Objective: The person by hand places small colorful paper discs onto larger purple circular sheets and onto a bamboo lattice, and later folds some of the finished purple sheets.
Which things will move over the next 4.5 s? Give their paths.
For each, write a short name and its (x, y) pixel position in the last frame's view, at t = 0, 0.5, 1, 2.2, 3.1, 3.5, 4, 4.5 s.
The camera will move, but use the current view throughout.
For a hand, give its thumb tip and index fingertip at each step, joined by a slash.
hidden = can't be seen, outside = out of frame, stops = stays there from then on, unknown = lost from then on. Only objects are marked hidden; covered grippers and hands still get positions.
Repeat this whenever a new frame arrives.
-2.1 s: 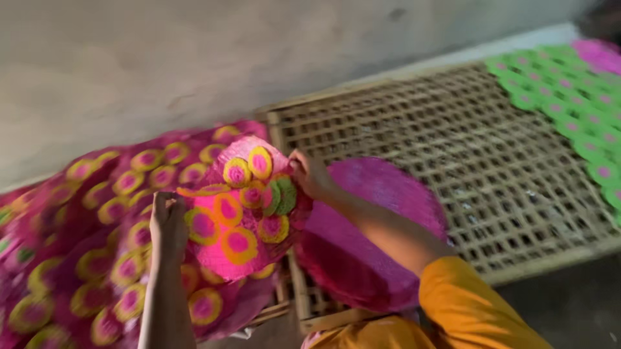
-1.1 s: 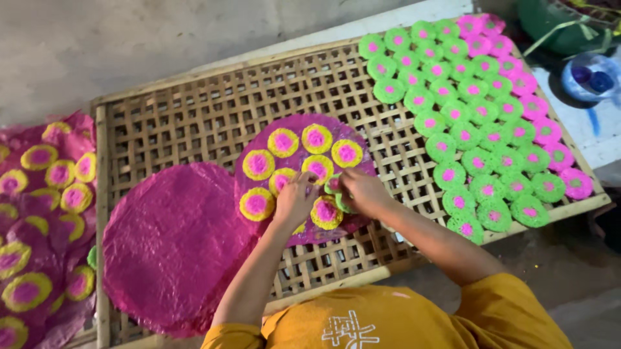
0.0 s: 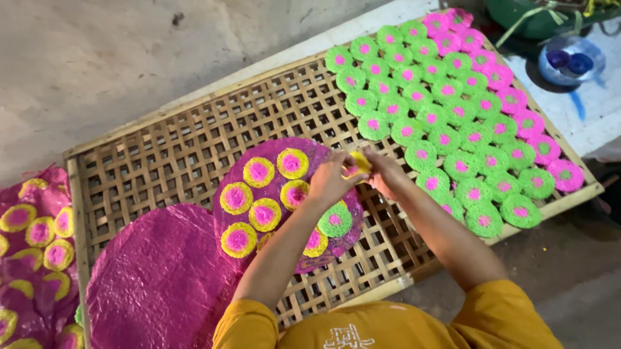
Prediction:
green disc with pink center: (335, 220) (335, 220) (335, 220) (393, 197) (410, 191) stops
yellow disc with pink center: (356, 165) (387, 150) (382, 144) stops
yellow disc with pink center: (292, 163) (298, 164) (373, 180) (396, 166) stops
yellow disc with pink center: (330, 205) (330, 205) (330, 205) (332, 199) (412, 214) (413, 222) stops
yellow disc with pink center: (313, 241) (313, 241) (313, 241) (313, 241) (312, 226) (349, 241) (426, 240) (425, 251)
yellow disc with pink center: (296, 195) (296, 195) (296, 195) (296, 195) (296, 195) (296, 195) (298, 182) (311, 191)
left hand: (353, 172)/(344, 164) (294, 167)/(283, 153) (339, 203)/(333, 181) (329, 191)/(325, 188) (316, 228)/(311, 207) (362, 249)/(350, 239) (300, 178)/(291, 157) (319, 197)/(314, 197)
right hand: (367, 149)/(359, 156) (390, 148)/(394, 132) (380, 173)/(380, 164) (397, 194)/(401, 187) (417, 212)/(425, 200) (390, 239)/(367, 242) (436, 237)/(437, 225) (369, 218)/(363, 212)

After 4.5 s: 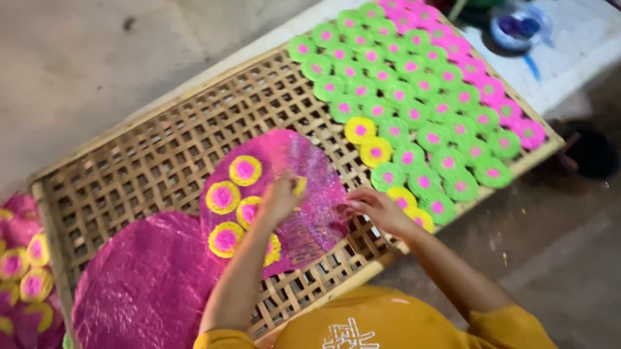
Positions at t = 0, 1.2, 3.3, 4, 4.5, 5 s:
round purple plastic sheet: (275, 202) (275, 202) (275, 202) (270, 220) (268, 222) (252, 235)
yellow disc with pink center: (297, 186) (286, 70) stops
yellow disc with pink center: (244, 170) (264, 175) (298, 86) stops
yellow disc with pink center: (250, 211) (250, 211) (295, 190) (321, 123) stops
yellow disc with pink center: (226, 239) (226, 239) (226, 239) (226, 239) (260, 212) (334, 151)
left hand: (304, 190)/(299, 192) (262, 167)/(249, 164) (288, 190)/(278, 187) (212, 246)/(199, 239) (208, 259)/(207, 246) (210, 289)/(208, 285)
right hand: (355, 205)/(349, 200) (270, 91)/(267, 94) (285, 173)/(286, 184) (283, 158)/(280, 149) (260, 209)/(264, 202) (336, 148)/(337, 138)

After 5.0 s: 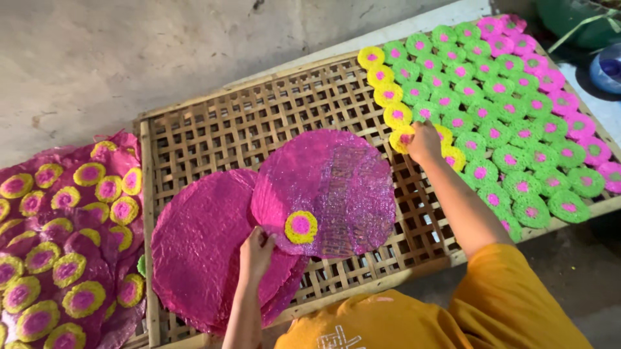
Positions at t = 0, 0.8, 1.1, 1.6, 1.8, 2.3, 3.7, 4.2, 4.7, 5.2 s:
round purple plastic sheet: (324, 194) (294, 203) (255, 224) (231, 246) (226, 245) (274, 291) stops
round magenta plastic sheet: hidden hidden hidden (22, 315) (22, 315) (22, 315) (66, 279) (10, 295) (140, 249) (234, 214)
round glossy purple plastic sheet: hidden hidden hidden hidden hidden hidden (156, 307) (90, 347) (209, 281) (310, 231)
yellow disc with pink center: (301, 227) (409, 161) (410, 158) (405, 161) stops
left hand: (273, 234)/(270, 232) (236, 231)/(240, 218) (192, 255)/(193, 252) (156, 283)/(149, 288) (167, 283)/(141, 292) (122, 320)/(100, 326) (4, 329)/(1, 328) outside (43, 245)/(53, 238) (214, 151)/(216, 151)
right hand: (409, 135)/(412, 126) (411, 161)/(417, 152) (418, 147)/(425, 136) (378, 132)/(385, 117) (310, 181)/(309, 163) (226, 235)/(218, 223) (100, 216)/(107, 209) (53, 227)/(60, 222) (229, 199)/(232, 194) (358, 172)/(368, 162)

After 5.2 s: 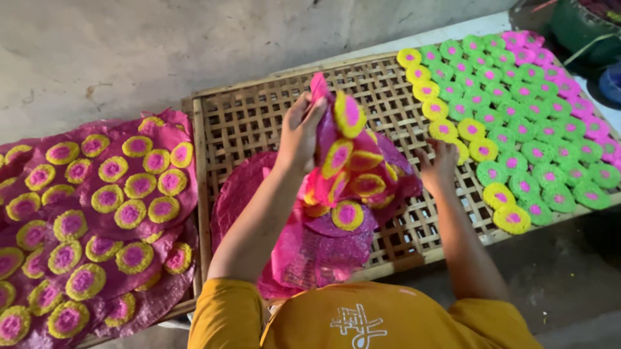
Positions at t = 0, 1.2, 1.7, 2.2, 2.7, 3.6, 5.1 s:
round magenta plastic sheet: (335, 160) (315, 194) (322, 193) (295, 181) (276, 160) (278, 155) (278, 155)
round glossy purple plastic sheet: (374, 199) (389, 163) (389, 163) (389, 163) (371, 162) (405, 182) (447, 157)
yellow disc with pink center: hidden hidden hidden hidden hidden (418, 174) (425, 191)
left hand: (322, 100)/(322, 101) (263, 193)/(258, 190) (288, 161)/(286, 157) (240, 136)/(240, 132) (271, 174)/(266, 162) (392, 233)/(390, 210) (429, 199)/(412, 202)
right hand: (417, 151)/(426, 143) (364, 158)/(360, 143) (367, 154)/(370, 149) (325, 114)/(325, 109) (369, 135)/(374, 125) (442, 196)/(443, 189) (490, 165)/(503, 147)

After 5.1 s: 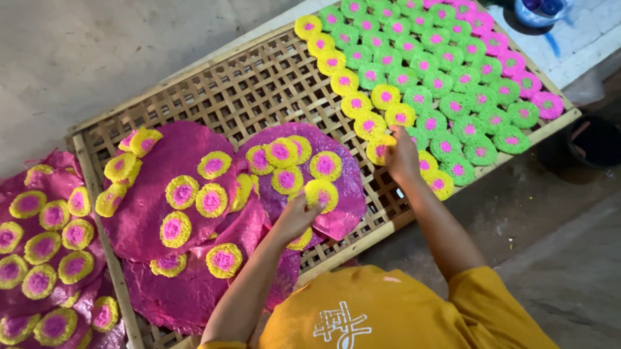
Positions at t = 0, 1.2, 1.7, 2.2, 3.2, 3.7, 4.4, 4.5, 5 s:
round glossy purple plastic sheet: (303, 184) (303, 184) (303, 184) (301, 178) (318, 185) stops
yellow disc with pink center: (321, 196) (389, 171) (387, 162) stops
yellow disc with pink center: (326, 166) (325, 162) (379, 185) (389, 181) (399, 190) stops
yellow disc with pink center: (281, 152) (281, 152) (281, 152) (281, 152) (288, 149) (287, 148) (287, 39) (286, 38) (281, 26)
yellow disc with pink center: (260, 159) (260, 159) (260, 159) (260, 159) (260, 159) (273, 160) (273, 152) (270, 151) (266, 82)
left hand: (325, 204)/(313, 209) (318, 158)/(314, 144) (380, 196)/(370, 177) (310, 241)/(313, 225) (273, 175)/(265, 167) (266, 158)/(254, 150) (277, 149)/(273, 141) (273, 145)/(269, 138) (276, 95)/(261, 84)
right hand: (386, 147)/(392, 127) (392, 166)/(398, 156) (397, 180)/(385, 178) (376, 183)/(382, 166) (287, 160)/(281, 150) (290, 143)/(292, 142) (284, 37)/(286, 23) (285, 36)/(284, 18) (268, 74)/(269, 85)

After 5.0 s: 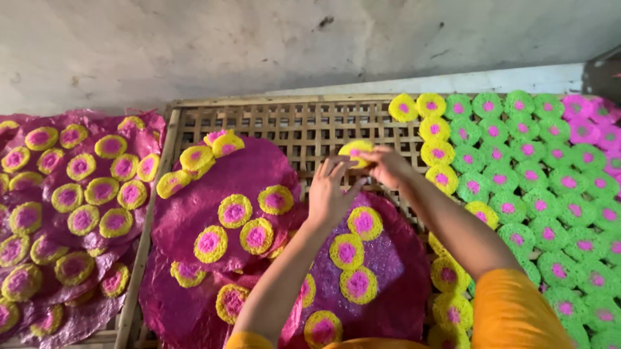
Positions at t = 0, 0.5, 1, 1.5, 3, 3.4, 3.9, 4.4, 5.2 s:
round glossy purple plastic sheet: (361, 267) (361, 267) (361, 267) (361, 267) (361, 267) (361, 267) (361, 267) (361, 267) (374, 261)
yellow disc with pink center: (357, 154) (375, 115) (371, 108) stops
yellow disc with pink center: (365, 223) (365, 223) (357, 216) (376, 170) (401, 137) stops
yellow disc with pink center: (346, 252) (346, 252) (346, 252) (342, 248) (369, 134) stops
yellow disc with pink center: (358, 284) (358, 284) (358, 284) (358, 284) (358, 284) (354, 290) (407, 185) (392, 158) (397, 169)
left hand: (361, 182)/(352, 166) (309, 210)/(309, 200) (335, 240)/(333, 223) (339, 247)/(338, 233) (332, 269)/(329, 249) (349, 289)/(346, 271) (331, 249)/(325, 234) (310, 221)/(305, 204) (340, 204)/(338, 190)
right hand: (363, 146)/(358, 153) (373, 113)/(381, 100) (360, 229)/(357, 219) (381, 163)/(379, 157) (369, 147)/(372, 128) (373, 285)/(375, 284) (407, 184)/(405, 178) (401, 171)/(415, 149) (427, 301)/(444, 284)

